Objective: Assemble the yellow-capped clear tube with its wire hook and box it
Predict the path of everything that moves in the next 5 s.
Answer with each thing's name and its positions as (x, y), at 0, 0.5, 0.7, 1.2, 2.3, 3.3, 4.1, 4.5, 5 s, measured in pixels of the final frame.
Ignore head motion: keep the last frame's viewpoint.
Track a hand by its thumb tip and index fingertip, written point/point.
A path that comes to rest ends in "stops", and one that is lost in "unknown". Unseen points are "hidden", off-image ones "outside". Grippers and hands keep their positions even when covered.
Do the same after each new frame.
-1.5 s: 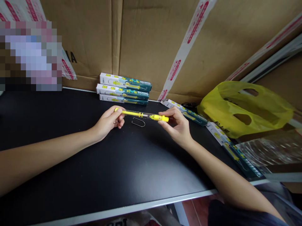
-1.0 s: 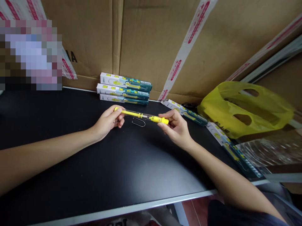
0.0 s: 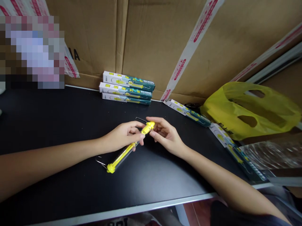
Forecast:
yellow-capped clear tube: (132, 146) (127, 134) (127, 134) (127, 135) (122, 136) (121, 140) (121, 139) (118, 139) (118, 140)
bent metal wire hook: (141, 120) (141, 120) (141, 120) hidden (137, 125) (140, 123) (139, 109) (136, 108) (137, 108)
left hand: (147, 137)/(147, 130) (137, 120)/(135, 116) (137, 120)/(135, 116) (137, 121)/(135, 117) (134, 116)/(133, 118) (138, 120)/(132, 124) (132, 117)/(130, 122) (131, 116)/(130, 122) (131, 115)/(132, 128)
right hand: (150, 133)/(146, 119) (143, 128)/(140, 122) (141, 125)/(142, 127) (143, 123)/(141, 124) (143, 126)/(144, 125) (141, 119)/(145, 120) (136, 119)/(140, 121) stops

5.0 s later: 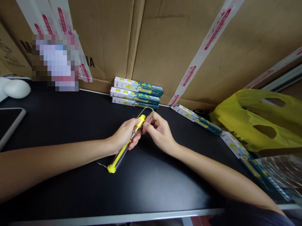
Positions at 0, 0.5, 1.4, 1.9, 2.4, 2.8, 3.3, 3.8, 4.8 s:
yellow-capped clear tube: (127, 143) (127, 144) (124, 145) (124, 143) (133, 140) (133, 141) (133, 143) (132, 141) (132, 140)
bent metal wire hook: (147, 113) (147, 114) (147, 116) (146, 115) (153, 123) (154, 126) (153, 136) (151, 136) (148, 135)
left hand: (140, 120)/(141, 132) (140, 122)/(143, 135) (141, 123)/(140, 134) (138, 121)/(140, 131) (148, 124)/(144, 130) (151, 126)/(145, 131) (152, 127)/(146, 134) (151, 127)/(147, 134) (150, 124)/(145, 131)
right hand: (143, 123)/(148, 127) (145, 126)/(151, 128) (145, 128)/(151, 131) (142, 125)/(148, 128) (154, 120)/(155, 117) (152, 122)/(150, 122) (152, 129)/(153, 126) (154, 123)/(151, 121) (147, 130)/(147, 125)

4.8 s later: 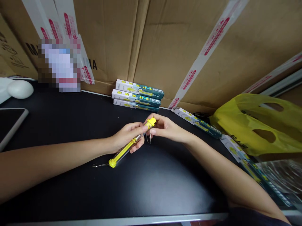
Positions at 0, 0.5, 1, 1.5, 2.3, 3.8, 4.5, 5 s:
yellow-capped clear tube: (133, 142) (150, 122) (156, 121) (162, 114) (164, 116) (163, 117) (165, 116) (166, 115)
bent metal wire hook: (149, 137) (157, 113) (160, 113) (168, 109) (171, 111) (169, 111) (173, 110) (173, 109)
left hand: (150, 126)/(145, 133) (148, 126)/(151, 130) (155, 135)/(157, 132) (156, 147)/(158, 136) (156, 147)/(158, 137) (155, 145)/(157, 135) (154, 144)/(156, 129) (153, 143)/(155, 126)
right hand: (148, 132)/(148, 127) (161, 108)/(156, 104) (163, 104)/(156, 107) (170, 98)/(164, 101) (178, 95)/(167, 102) (177, 96)/(166, 103) (180, 95)/(168, 101) (180, 95)/(169, 101)

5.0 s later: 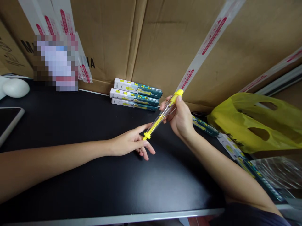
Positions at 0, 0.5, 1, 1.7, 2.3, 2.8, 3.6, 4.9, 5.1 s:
yellow-capped clear tube: (164, 114) (172, 109) (159, 118) (158, 118) (154, 117) (158, 122) (131, 125) (131, 132) (132, 133)
bent metal wire hook: (171, 109) (180, 104) (165, 112) (163, 112) (161, 111) (172, 123) (144, 126) (147, 139) (147, 139)
long white and teal box: (198, 123) (198, 123) (198, 123) (198, 123) (198, 123) (188, 113) (186, 140) (195, 146) (196, 148)
left hand: (151, 142)/(153, 125) (152, 143)/(154, 126) (151, 144)/(151, 123) (149, 137)/(151, 119) (147, 131)/(148, 120) (147, 127)/(150, 121) (122, 122)/(123, 120) (124, 126)/(122, 127) (124, 127)/(123, 128)
right hand: (178, 94)/(167, 100) (191, 85)/(177, 93) (172, 98)/(162, 104) (171, 100)/(161, 105) (168, 100)/(157, 105) (181, 115)/(183, 111) (159, 139)/(165, 133) (157, 143)/(159, 134) (157, 143)/(159, 134)

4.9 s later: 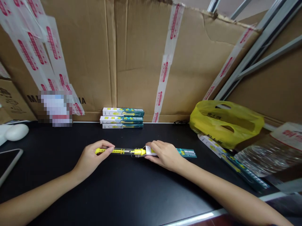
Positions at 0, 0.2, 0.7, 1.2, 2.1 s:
yellow-capped clear tube: (121, 151) (122, 152) (122, 153) (124, 156) (132, 165)
bent metal wire hook: (135, 154) (135, 154) (136, 157) (137, 163) (141, 168)
long white and teal box: (171, 152) (172, 154) (173, 155) (172, 154) (165, 158)
left hand: (113, 147)/(113, 148) (114, 148)/(114, 149) (114, 148)/(114, 151) (116, 149)/(115, 156) (124, 165)/(125, 158)
right hand: (145, 157)/(147, 148) (145, 157)/(147, 148) (147, 155)/(145, 151) (143, 164)/(143, 153) (138, 175)/(137, 158)

